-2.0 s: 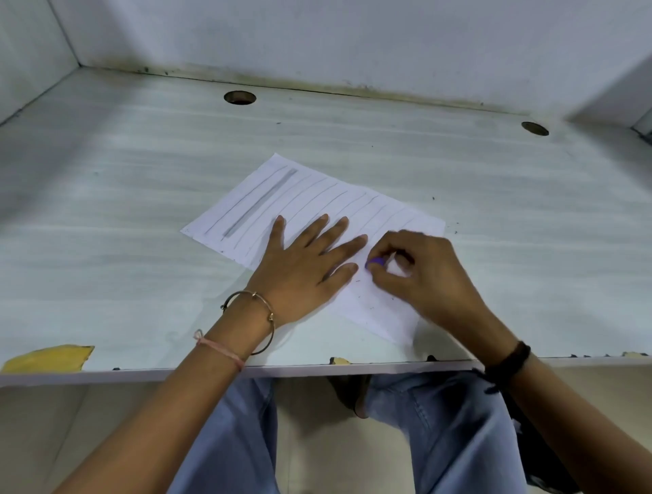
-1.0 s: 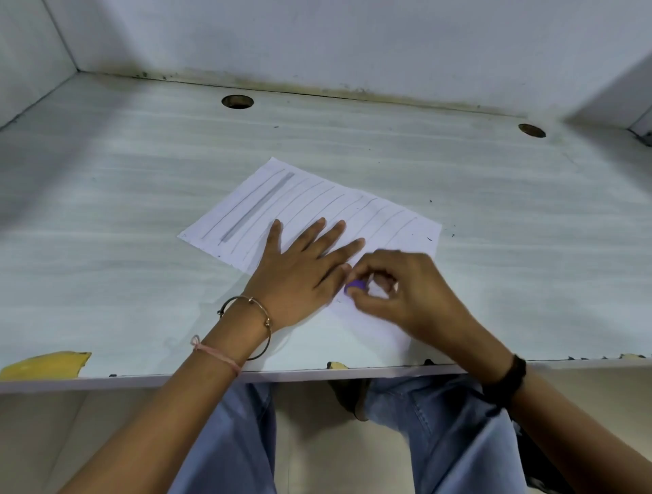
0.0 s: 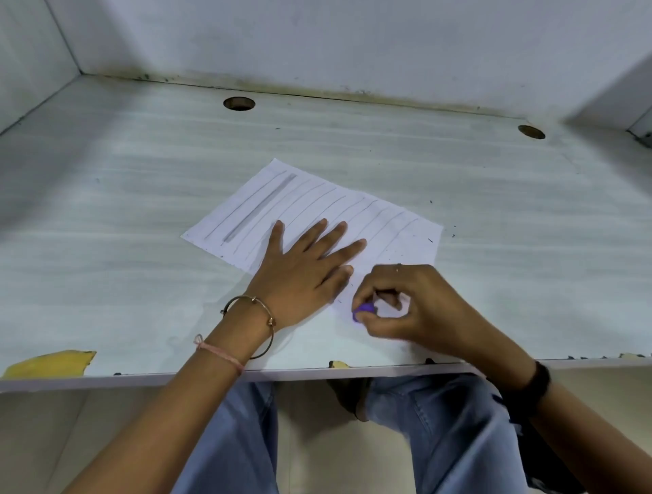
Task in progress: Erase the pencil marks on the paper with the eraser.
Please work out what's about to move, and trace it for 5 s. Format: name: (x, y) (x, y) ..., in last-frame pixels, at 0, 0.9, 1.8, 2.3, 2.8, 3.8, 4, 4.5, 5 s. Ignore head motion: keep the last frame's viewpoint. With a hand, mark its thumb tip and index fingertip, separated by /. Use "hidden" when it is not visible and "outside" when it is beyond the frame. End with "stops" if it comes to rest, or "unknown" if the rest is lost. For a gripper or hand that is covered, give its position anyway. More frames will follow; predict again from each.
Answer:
small purple eraser: (364, 310) (398, 272) (402, 248) (397, 261) (390, 267) (422, 242) (430, 235) (408, 250) (431, 227)
white paper sheet with pencil lines: (323, 250) (326, 260) (324, 259) (325, 260) (325, 261) stops
left hand: (347, 265)/(363, 232) (369, 250)/(381, 243) (374, 249)/(395, 226) (376, 252)/(394, 228) (379, 254)/(393, 227) (386, 256)/(397, 228) (423, 272)/(410, 227) (417, 273)/(407, 223) (416, 271)/(405, 221)
right hand: (364, 322)/(359, 319) (396, 278)/(394, 267) (400, 256)/(396, 253) (397, 270)/(392, 264) (389, 275)/(386, 273) (418, 249)/(416, 247) (430, 241)/(428, 235) (414, 256)/(407, 257) (432, 234)/(425, 234)

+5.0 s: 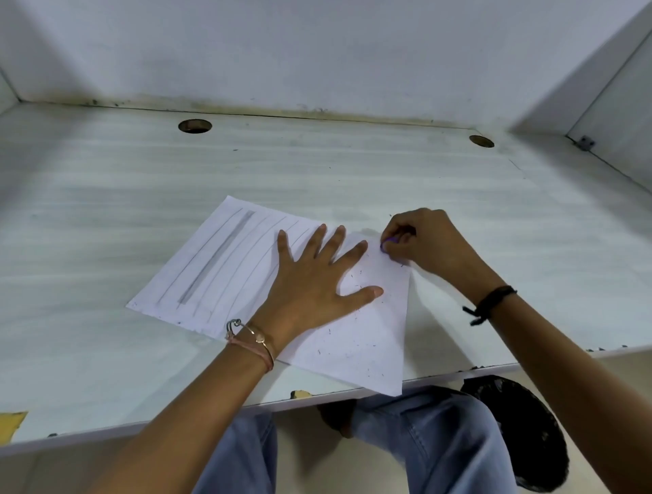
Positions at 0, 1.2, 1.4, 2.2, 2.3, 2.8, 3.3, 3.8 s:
small purple eraser: (389, 241) (386, 245) (376, 248) (348, 279) (346, 280) (335, 278) (309, 324) (326, 281)
white paper sheet with pencil lines: (290, 286) (291, 285) (291, 285) (291, 285) (293, 280) (293, 275) (282, 272) (282, 270)
left hand: (376, 287)/(365, 237) (377, 287)/(365, 236) (377, 285)/(358, 233) (313, 255)/(332, 238) (307, 267)/(324, 251) (320, 325)/(299, 264) (334, 328)/(313, 261) (335, 328)/(313, 261)
right hand: (391, 248)/(384, 249) (390, 248)/(386, 247) (380, 248)/(378, 248) (345, 287)/(337, 284) (347, 286)/(335, 282) (333, 285)/(329, 280) (310, 331)/(305, 329) (321, 290)/(320, 290)

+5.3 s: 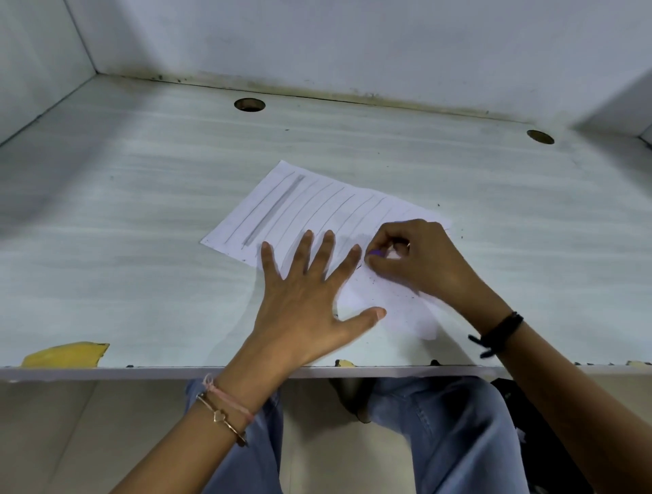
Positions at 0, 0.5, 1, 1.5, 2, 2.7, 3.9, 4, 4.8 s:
small purple eraser: (376, 254) (372, 268) (381, 243) (395, 266) (373, 269) (389, 247) (392, 245) (373, 274) (400, 241)
white paper sheet with pencil lines: (332, 247) (333, 248) (334, 248) (340, 258) stops
left hand: (379, 308)/(357, 239) (380, 309)/(358, 239) (379, 307)/(357, 240) (394, 299)/(364, 247) (388, 299)/(376, 230) stops
right hand: (369, 263)/(369, 263) (367, 276)/(365, 274) (376, 249)/(377, 250) (396, 266)/(394, 263) (373, 277)/(370, 273) (390, 258)/(383, 255) (392, 254)/(385, 253) (377, 282)/(371, 281) (399, 248)/(399, 248)

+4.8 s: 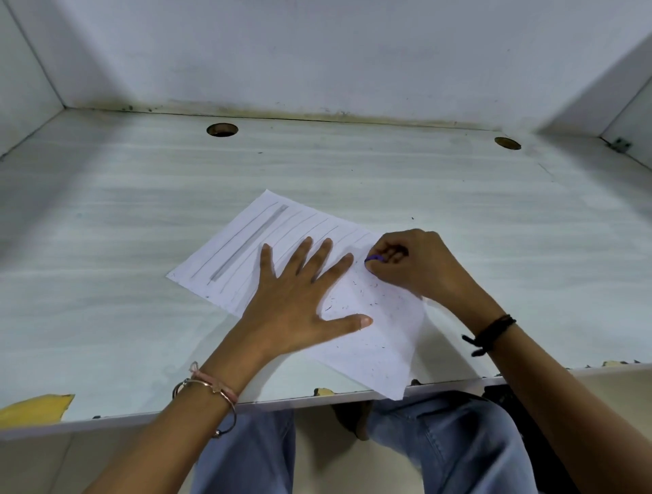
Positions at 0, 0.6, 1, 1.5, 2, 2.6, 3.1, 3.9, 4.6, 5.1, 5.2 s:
small purple eraser: (374, 259) (389, 267) (385, 254) (383, 254) (368, 273) (396, 249) (380, 263) (383, 257) (391, 259) (397, 257) (415, 241)
white paper sheet with pencil lines: (315, 284) (313, 291) stops
left hand: (364, 317)/(350, 248) (389, 299)/(368, 242) (389, 298)/(370, 237) (389, 298)/(369, 236) (390, 298)/(370, 237) (388, 291)/(369, 237) (395, 286)/(379, 235) stops
right hand: (374, 265)/(373, 266) (393, 272)/(387, 269) (387, 259)/(383, 260) (384, 259)/(383, 260) (375, 280)/(369, 282) (397, 254)/(396, 254) (381, 272)/(379, 271) (384, 265)/(384, 267) (386, 266)/(392, 268) (391, 264)/(400, 266) (408, 245)/(418, 247)

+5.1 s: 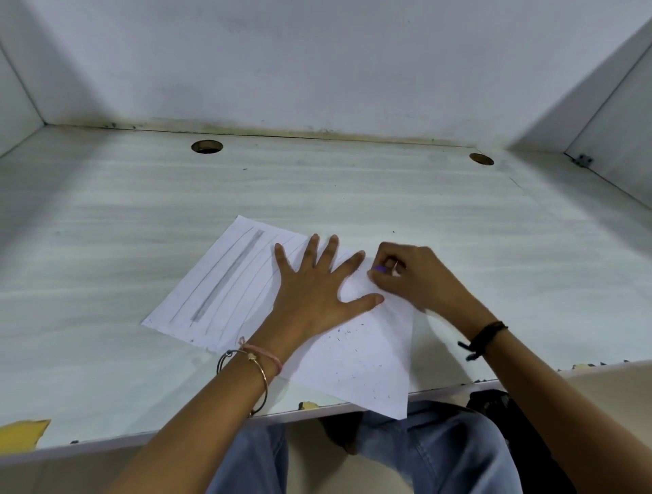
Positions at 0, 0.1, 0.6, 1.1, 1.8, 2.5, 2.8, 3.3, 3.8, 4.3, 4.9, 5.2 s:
small purple eraser: (379, 269) (396, 254) (347, 277) (322, 305) (304, 336) (309, 321) (314, 313) (314, 316) (328, 288) stops
white paper sheet with pencil lines: (296, 308) (297, 307) (302, 307) (308, 292) stops
left hand: (377, 296)/(362, 246) (376, 295)/(361, 246) (313, 256)/(337, 247) (323, 337)/(317, 277) (333, 358)/(316, 276) (334, 358)/(314, 275) (334, 355)/(314, 275) (328, 337)/(316, 272) stops
right hand: (373, 277)/(382, 278) (389, 258)/(398, 260) (341, 283)/(340, 282) (321, 311)/(320, 308) (307, 343)/(304, 342) (308, 326)/(311, 325) (311, 320)/(316, 319) (313, 324)/(315, 322) (326, 298)/(327, 298) (326, 300)/(330, 300) stops

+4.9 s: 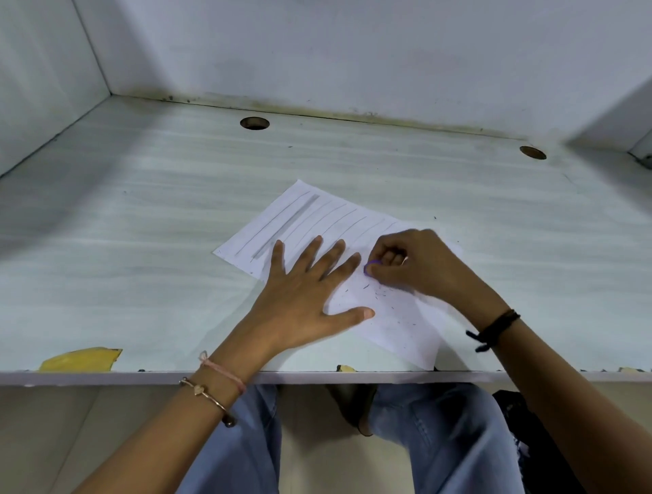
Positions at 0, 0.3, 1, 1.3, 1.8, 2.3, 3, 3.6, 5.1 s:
small purple eraser: (372, 265) (372, 264) (379, 260) (383, 253) (374, 268) (376, 263) (375, 272) (405, 251) (390, 251)
white paper sheet with pencil lines: (345, 265) (345, 266) (337, 274) (336, 273) (337, 273) (338, 273) (339, 274) (340, 286) (337, 285)
left hand: (367, 309)/(358, 248) (366, 308)/(358, 247) (383, 294)/(361, 246) (382, 295)/(366, 238) (384, 295)/(366, 238) (384, 296)/(367, 239) (383, 297)/(367, 239) (397, 293)/(375, 248) (398, 290)/(380, 235)
right hand: (366, 270)/(371, 270) (368, 271)/(374, 273) (386, 270)/(377, 267) (391, 260)/(384, 260) (377, 275)/(378, 276) (381, 269)/(379, 272) (374, 279)/(378, 279) (407, 254)/(403, 256) (393, 259)/(390, 262)

